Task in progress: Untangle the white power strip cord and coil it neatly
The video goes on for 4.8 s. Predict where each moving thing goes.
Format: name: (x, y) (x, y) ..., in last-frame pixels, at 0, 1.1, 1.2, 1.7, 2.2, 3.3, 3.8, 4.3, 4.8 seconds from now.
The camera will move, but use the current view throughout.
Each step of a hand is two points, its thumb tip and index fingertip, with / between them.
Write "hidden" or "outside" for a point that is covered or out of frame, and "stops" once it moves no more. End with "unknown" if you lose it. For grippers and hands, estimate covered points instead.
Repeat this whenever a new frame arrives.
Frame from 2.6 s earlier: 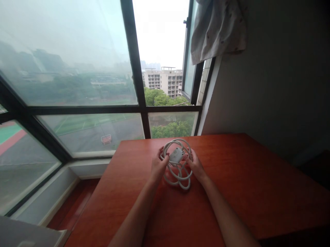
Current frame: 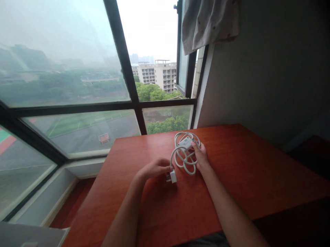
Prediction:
white power strip with cord: (186, 146) (177, 149) (177, 149) (177, 149) (176, 150) (177, 149) (181, 148) (193, 147) (191, 147)
left hand: (174, 169)/(174, 173) (171, 151)/(171, 150) (171, 151)/(170, 150) (170, 150)/(169, 152) (169, 150)/(169, 152) (169, 152)/(168, 155) (174, 154)/(173, 157) (172, 153)/(171, 156) (169, 152)/(170, 151)
right hand: (192, 142)/(194, 141) (184, 146)/(187, 138) (184, 146)/(188, 138) (185, 145)/(190, 137) (181, 149)/(184, 146) (181, 150)/(183, 152) (184, 147)/(186, 150) (198, 140)/(196, 144) (200, 140)/(194, 138)

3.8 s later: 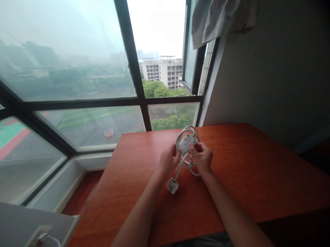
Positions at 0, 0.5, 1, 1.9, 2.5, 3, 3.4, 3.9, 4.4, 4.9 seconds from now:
white power strip with cord: (187, 145) (200, 144) (198, 144) (202, 145) (191, 148) (190, 154) (188, 150) (182, 151) (181, 151) (171, 137)
left hand: (180, 151)/(178, 154) (177, 150)/(176, 153) (175, 149)/(175, 148) (171, 147)/(173, 144) (178, 151)/(182, 143) (176, 150)/(178, 142) (168, 143)/(173, 139) (175, 148)/(177, 136) (170, 149)/(175, 141) (165, 144)/(164, 143)
right hand: (191, 144)/(192, 147) (205, 138)/(202, 142) (207, 138)/(201, 136) (208, 138)/(206, 134) (197, 143)/(194, 141) (192, 150)/(189, 147) (193, 146)/(188, 140) (188, 148)/(182, 142) (190, 146)/(184, 151) (190, 147)/(191, 141)

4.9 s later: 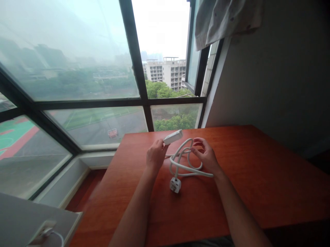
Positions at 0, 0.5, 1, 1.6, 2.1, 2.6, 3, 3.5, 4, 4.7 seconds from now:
white power strip with cord: (173, 138) (159, 134) (150, 136) (164, 139) (170, 147) (168, 148) (165, 148) stops
left hand: (167, 144)/(165, 144) (158, 141)/(157, 145) (151, 145)/(152, 148) (161, 147)/(162, 151) (169, 156)/(169, 158) (167, 156)/(168, 157) (160, 156)/(161, 157) (172, 152)/(173, 152) (169, 150)/(171, 146) (176, 152)/(180, 152)
right hand: (192, 148)/(193, 142) (190, 150)/(189, 144) (193, 149)/(190, 150) (194, 145)/(192, 148) (196, 147)/(194, 145) (199, 145)/(195, 143) (199, 145)/(197, 143) (195, 149)/(194, 143) (198, 152)/(194, 141) (200, 153)/(196, 151)

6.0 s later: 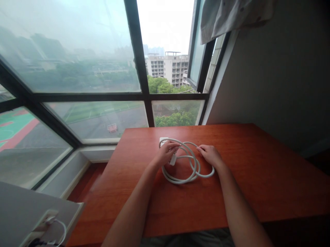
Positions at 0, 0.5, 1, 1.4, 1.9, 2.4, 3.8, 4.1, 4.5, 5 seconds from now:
white power strip with cord: (164, 143) (164, 144) (162, 144) (158, 143) stops
left hand: (179, 147)/(182, 146) (182, 150)/(186, 148) (175, 145)/(178, 145) (168, 143)/(171, 143) (168, 145)/(170, 142) (182, 164)/(183, 163) (176, 147)/(180, 146) (177, 147)/(181, 146) (175, 146)/(179, 145) (177, 148)/(182, 146)
right hand: (198, 148)/(198, 152) (202, 150)/(195, 146) (211, 148)/(208, 145) (219, 142)/(217, 136) (226, 146)/(223, 138) (227, 145)/(224, 138) (211, 146)/(202, 144) (196, 157)/(188, 150) (171, 183)/(176, 185) (169, 159)/(169, 161)

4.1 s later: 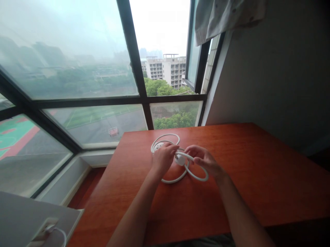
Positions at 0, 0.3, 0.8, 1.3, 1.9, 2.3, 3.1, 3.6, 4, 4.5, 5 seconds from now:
white power strip with cord: (159, 148) (158, 147) (157, 148) (157, 148) (158, 148) (158, 149) (164, 154) (166, 159) (169, 162) (189, 146) (195, 140)
left hand: (175, 150)/(180, 149) (174, 150)/(178, 148) (175, 151)/(180, 149) (175, 150)/(179, 149) (169, 148)/(170, 145) (149, 136)/(146, 132) (141, 136)/(140, 135) (149, 139)/(147, 138) (152, 140)/(150, 139) (154, 142)/(153, 141) (157, 140)/(158, 146)
right hand: (194, 160)/(186, 153) (170, 188)/(176, 190) (168, 163)/(169, 164) unknown

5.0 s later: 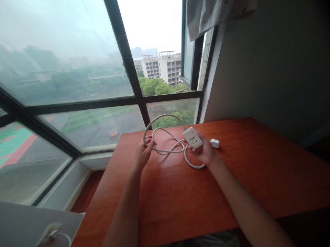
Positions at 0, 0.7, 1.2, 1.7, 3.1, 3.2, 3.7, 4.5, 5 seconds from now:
white power strip with cord: (193, 139) (189, 141) (190, 139) (186, 164) (167, 162) (165, 162) (163, 160) (169, 160) (170, 159)
left hand: (155, 141)/(156, 146) (154, 140)/(161, 144) (158, 141)/(160, 143) (159, 126)/(160, 129) (161, 111)/(163, 117) (163, 116)/(161, 119) (136, 121)/(135, 119) (138, 151)/(140, 148) (135, 153)/(141, 149)
right hand: (197, 133)/(188, 135) (192, 136)/(186, 137) (194, 139)/(190, 132) (189, 180)/(177, 158) (183, 162)/(179, 162) (199, 146)/(195, 148) (196, 143)/(193, 142) (205, 137)/(204, 137) (206, 139)/(204, 138)

